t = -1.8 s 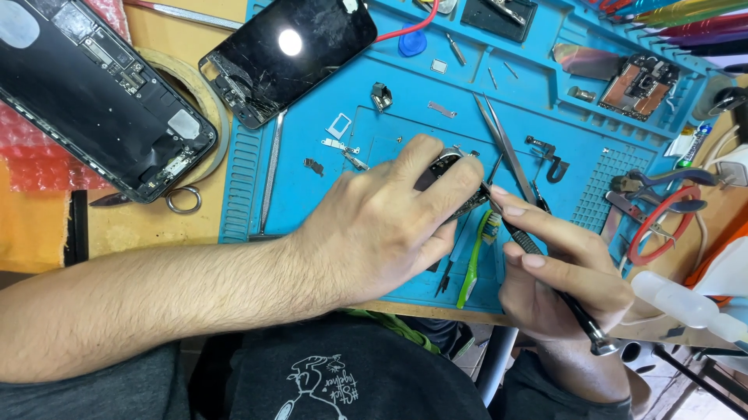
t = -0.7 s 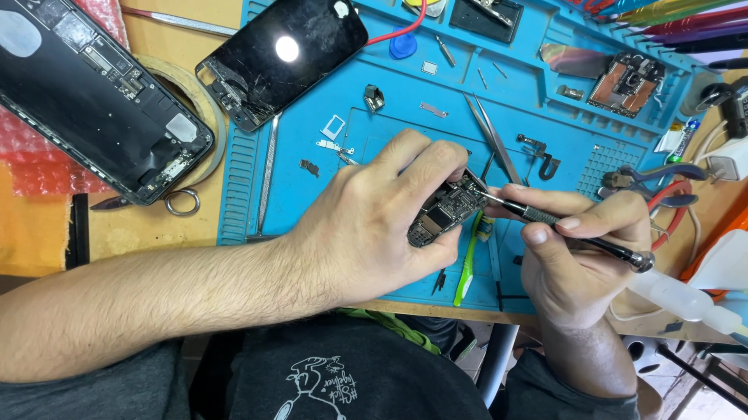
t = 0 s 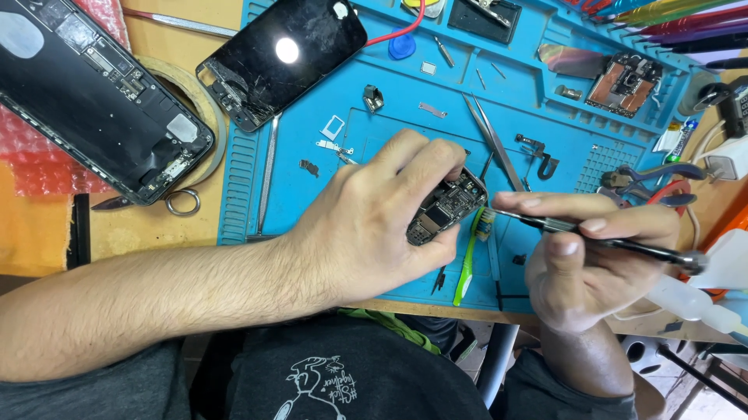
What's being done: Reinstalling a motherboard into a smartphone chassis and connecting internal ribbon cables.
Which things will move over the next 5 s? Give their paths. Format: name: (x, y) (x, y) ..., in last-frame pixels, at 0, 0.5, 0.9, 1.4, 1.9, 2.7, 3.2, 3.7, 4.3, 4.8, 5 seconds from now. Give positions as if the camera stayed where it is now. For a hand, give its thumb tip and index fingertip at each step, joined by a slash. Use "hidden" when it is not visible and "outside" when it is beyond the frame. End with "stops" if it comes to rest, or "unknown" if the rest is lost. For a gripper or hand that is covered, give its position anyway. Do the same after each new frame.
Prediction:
open smartphone chassis with motherboard: (435, 217) (436, 229) (434, 226) (430, 216) (430, 209) (431, 214) (432, 214) (429, 214) (414, 214) (421, 211) (421, 211)
black precision screwdriver with silver cap: (590, 234) (567, 258) (548, 268) (518, 285) (507, 279) (517, 272) (524, 269) (527, 263) (532, 256) (619, 238) (630, 200)
left hand: (456, 230)/(455, 173) (443, 250)/(455, 182) (441, 246)/(449, 183) (444, 235)/(446, 178) (460, 231)/(444, 179) (456, 238)/(449, 185) (460, 234)/(445, 190) (456, 209)/(454, 179) (449, 213)/(445, 139) (447, 210)/(440, 134) (441, 215)/(439, 119)
right hand: (568, 228)/(593, 225) (512, 251)/(561, 242) (501, 258)/(539, 257) (482, 264)/(498, 272) (473, 259)/(493, 270) (481, 251)/(507, 263) (491, 252)/(514, 264) (492, 246)/(526, 263) (506, 251)/(526, 261) (587, 231)/(628, 218) (611, 202)/(611, 183)

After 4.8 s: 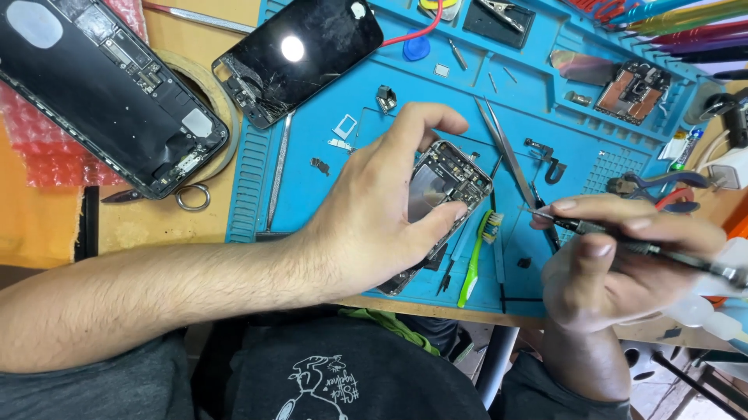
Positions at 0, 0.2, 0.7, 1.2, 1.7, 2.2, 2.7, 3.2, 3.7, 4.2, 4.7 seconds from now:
open smartphone chassis with motherboard: (434, 212) (434, 212) (443, 225) (443, 249) (434, 255) (430, 259) (429, 245) (429, 240) (423, 243) (421, 242) (430, 226)
black precision screwdriver with silver cap: (631, 244) (642, 207) (608, 205) (585, 224) (559, 217) (548, 223) (551, 248) (549, 254) (546, 263) (549, 264) (573, 255)
left hand: (460, 212)/(456, 137) (453, 217)/(454, 122) (467, 211)/(449, 177) (458, 219)/(467, 159) (449, 235)/(466, 173) (447, 243)/(466, 181) (448, 236)/(466, 192) (465, 222)/(469, 193) (456, 220)/(464, 199) stops
right hand: (599, 236)/(640, 225) (623, 208)/(622, 189) (554, 200)/(576, 197) (527, 212)/(564, 207) (500, 215)/(544, 203) (492, 216)/(532, 211) (491, 237)/(506, 231) (492, 246)/(510, 237) (488, 260)/(506, 244) (491, 261)/(508, 243) (515, 243)/(551, 226)

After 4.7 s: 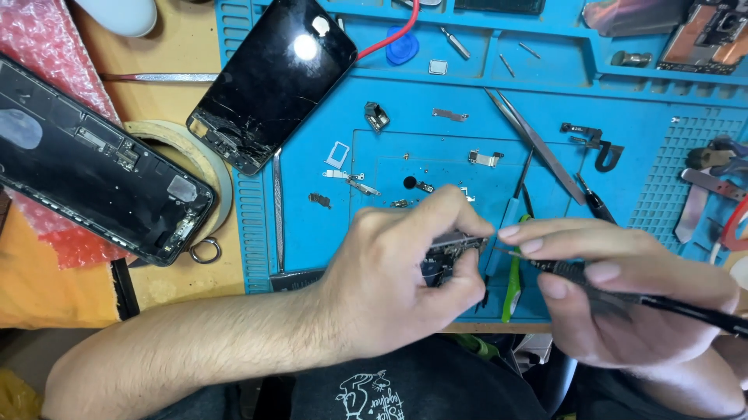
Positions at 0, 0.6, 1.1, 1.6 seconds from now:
open smartphone chassis with motherboard: (442, 268) (428, 283) (423, 285) (433, 318)
black precision screwdriver with silver cap: (631, 296) (703, 162) (655, 274) (651, 341)
left hand: (468, 255)/(477, 233) (471, 227)/(469, 213) (478, 232)/(472, 216) (515, 277)/(523, 267)
right hand: (553, 275)/(596, 262) (692, 210)/(733, 158) (658, 305)/(667, 282) (641, 371)/(653, 348)

